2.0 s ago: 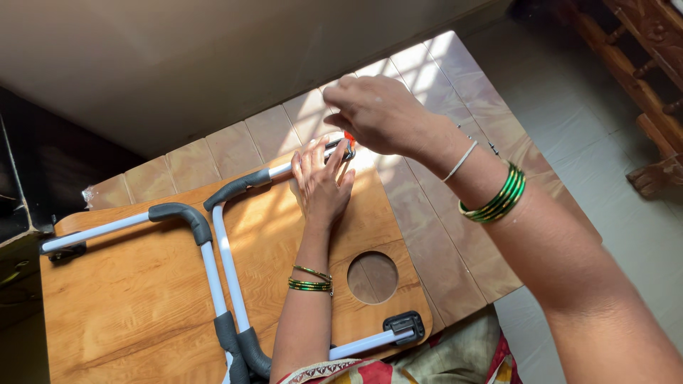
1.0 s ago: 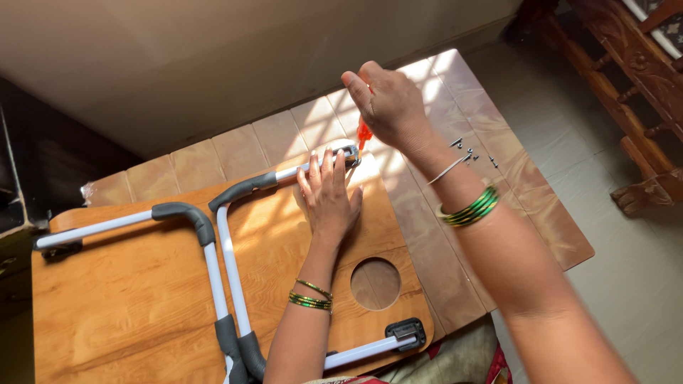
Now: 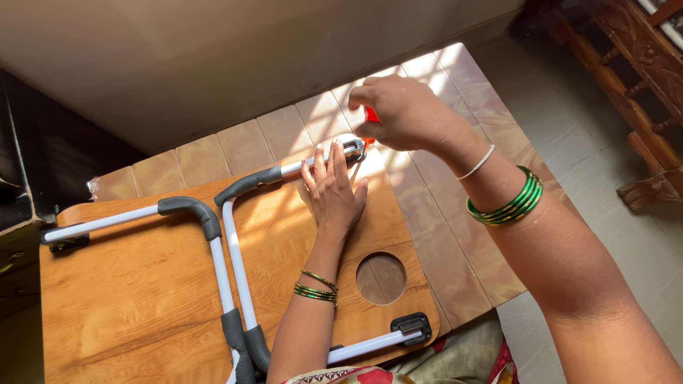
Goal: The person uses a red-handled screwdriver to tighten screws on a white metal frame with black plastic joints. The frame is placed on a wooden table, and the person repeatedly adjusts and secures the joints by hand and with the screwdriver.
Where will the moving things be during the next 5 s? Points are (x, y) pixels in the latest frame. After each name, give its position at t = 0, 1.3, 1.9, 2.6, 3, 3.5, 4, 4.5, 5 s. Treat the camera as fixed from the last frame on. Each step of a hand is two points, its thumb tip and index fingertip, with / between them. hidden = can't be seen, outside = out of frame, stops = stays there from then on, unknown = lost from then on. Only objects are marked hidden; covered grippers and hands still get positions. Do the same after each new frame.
red-handled screwdriver: (370, 124) (375, 126) (378, 123) (381, 123) (387, 124) (380, 126) stops
left hand: (365, 182)/(337, 142) (366, 178)/(345, 142) (367, 178)/(347, 143) (368, 178)/(350, 144) (363, 170)/(347, 142) (341, 160)/(342, 154) (362, 170)/(360, 147) stops
right hand: (357, 132)/(358, 113) (364, 98)/(393, 108) (363, 101)/(390, 92) (387, 109)/(381, 98) (380, 99)/(400, 90) (371, 104)/(386, 79) (378, 113)/(361, 88) (374, 116)/(371, 71) (367, 110)/(387, 100)

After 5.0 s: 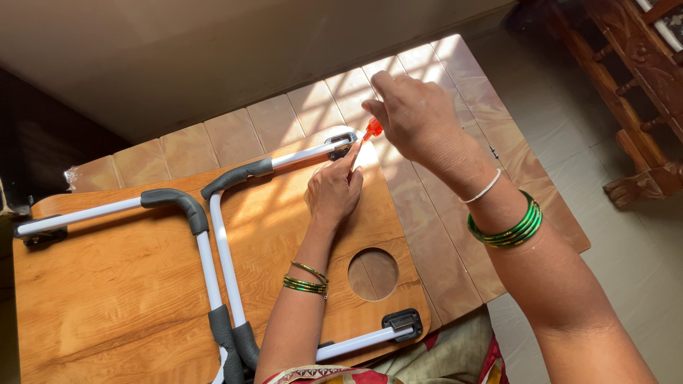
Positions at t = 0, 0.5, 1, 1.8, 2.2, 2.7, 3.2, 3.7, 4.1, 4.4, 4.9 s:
left hand: (358, 170)/(359, 143) (359, 169)/(357, 139) (357, 170)/(358, 143) (358, 174)/(355, 155) (355, 174)/(346, 160) (341, 162)/(337, 147) (310, 158)/(337, 146) (313, 160)/(341, 153) (318, 160)/(343, 153) stops
right hand: (365, 106)/(386, 96) (349, 106)/(363, 77) (379, 117)/(377, 98) (388, 120)/(385, 104) (375, 102)/(392, 95) (377, 94)/(400, 87) (384, 105)/(390, 90) (374, 104)/(378, 87) (372, 99)/(392, 90) (381, 101)/(393, 81) (386, 83)/(401, 70)

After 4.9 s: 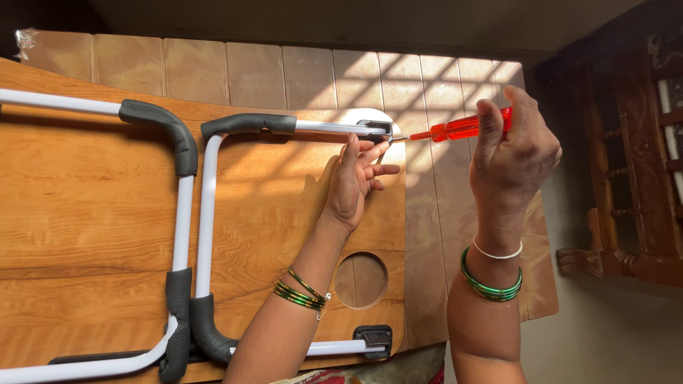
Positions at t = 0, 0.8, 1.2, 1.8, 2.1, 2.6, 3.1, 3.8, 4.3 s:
right hand: (486, 100)/(504, 95) (477, 100)/(496, 102) (485, 95)/(501, 97) (480, 97)/(502, 82) (480, 103)/(511, 82) (474, 104)/(500, 86) (472, 126)/(492, 111) (476, 127)/(495, 124) (482, 123)/(500, 123)

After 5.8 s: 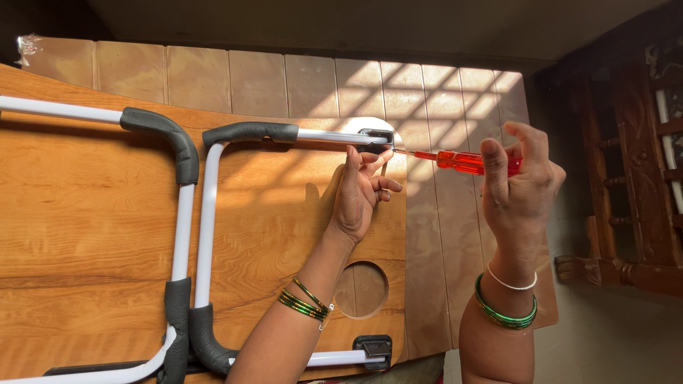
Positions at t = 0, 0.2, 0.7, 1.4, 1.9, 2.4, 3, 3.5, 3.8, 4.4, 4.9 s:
red-handled screwdriver: (457, 160) (456, 159) (458, 159) (462, 158) (463, 155) (459, 152) (457, 139) (459, 149) stops
left hand: (345, 148)/(378, 158) (344, 149)/(376, 157) (344, 149)/(376, 159) (358, 155)/(388, 176) (353, 154)/(386, 154) stops
right hand: (484, 144)/(501, 132) (474, 146)/(503, 134) (482, 146)/(502, 140) (485, 151)/(503, 143) (489, 150)/(509, 147) (482, 146)/(507, 124) (469, 121)/(494, 126) (473, 135)/(493, 138) (470, 135)/(492, 139) (470, 132)/(493, 137) (467, 134)/(488, 135)

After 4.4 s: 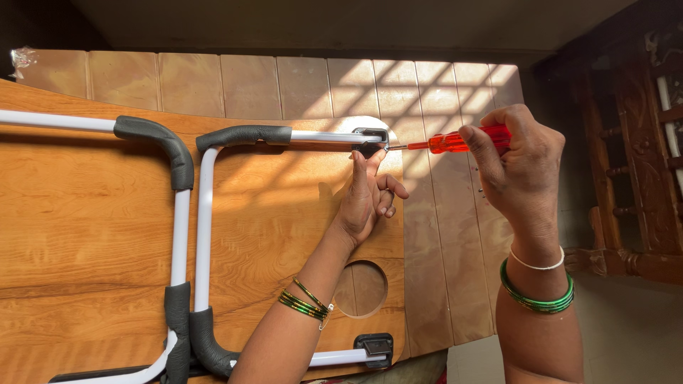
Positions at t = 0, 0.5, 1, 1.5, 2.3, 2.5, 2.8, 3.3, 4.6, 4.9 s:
red-handled screwdriver: (448, 142) (448, 141) (448, 144) (453, 153) (455, 156) (444, 154) (456, 147) (465, 141) (469, 144) (475, 147)
right hand: (460, 125)/(484, 129) (457, 127)/(479, 126) (452, 134)/(475, 120) (453, 150)/(480, 144) (453, 149)/(486, 139) (452, 148)/(473, 144) (467, 138)/(491, 131) (479, 124)/(503, 113) (465, 135)/(490, 117) (480, 141)/(493, 121)

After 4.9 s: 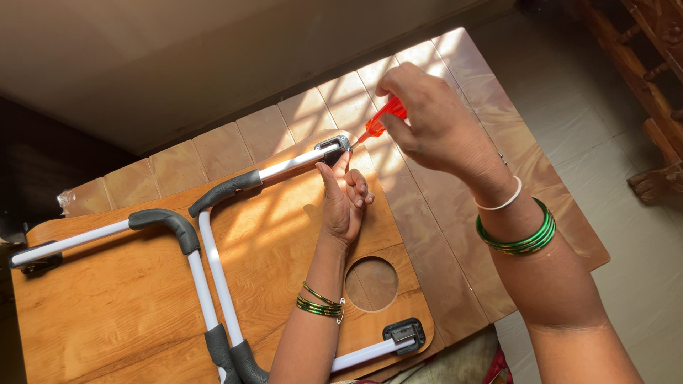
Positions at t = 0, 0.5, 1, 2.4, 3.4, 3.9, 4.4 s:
red-handled screwdriver: (380, 121) (381, 121) (384, 129) (436, 160) (486, 142) (515, 141) (421, 139)
left hand: (315, 166)/(350, 151) (314, 166)/(349, 151) (315, 167)/(350, 152) (341, 159)/(344, 152) (420, 160)/(416, 154) (468, 158)/(463, 145) (309, 166)/(293, 144)
right hand: (380, 114)/(383, 92) (387, 113)/(391, 89) (388, 124)/(391, 102) (478, 165)/(475, 169) (523, 164)/(515, 171) (520, 162)/(521, 167) (438, 163)/(440, 156)

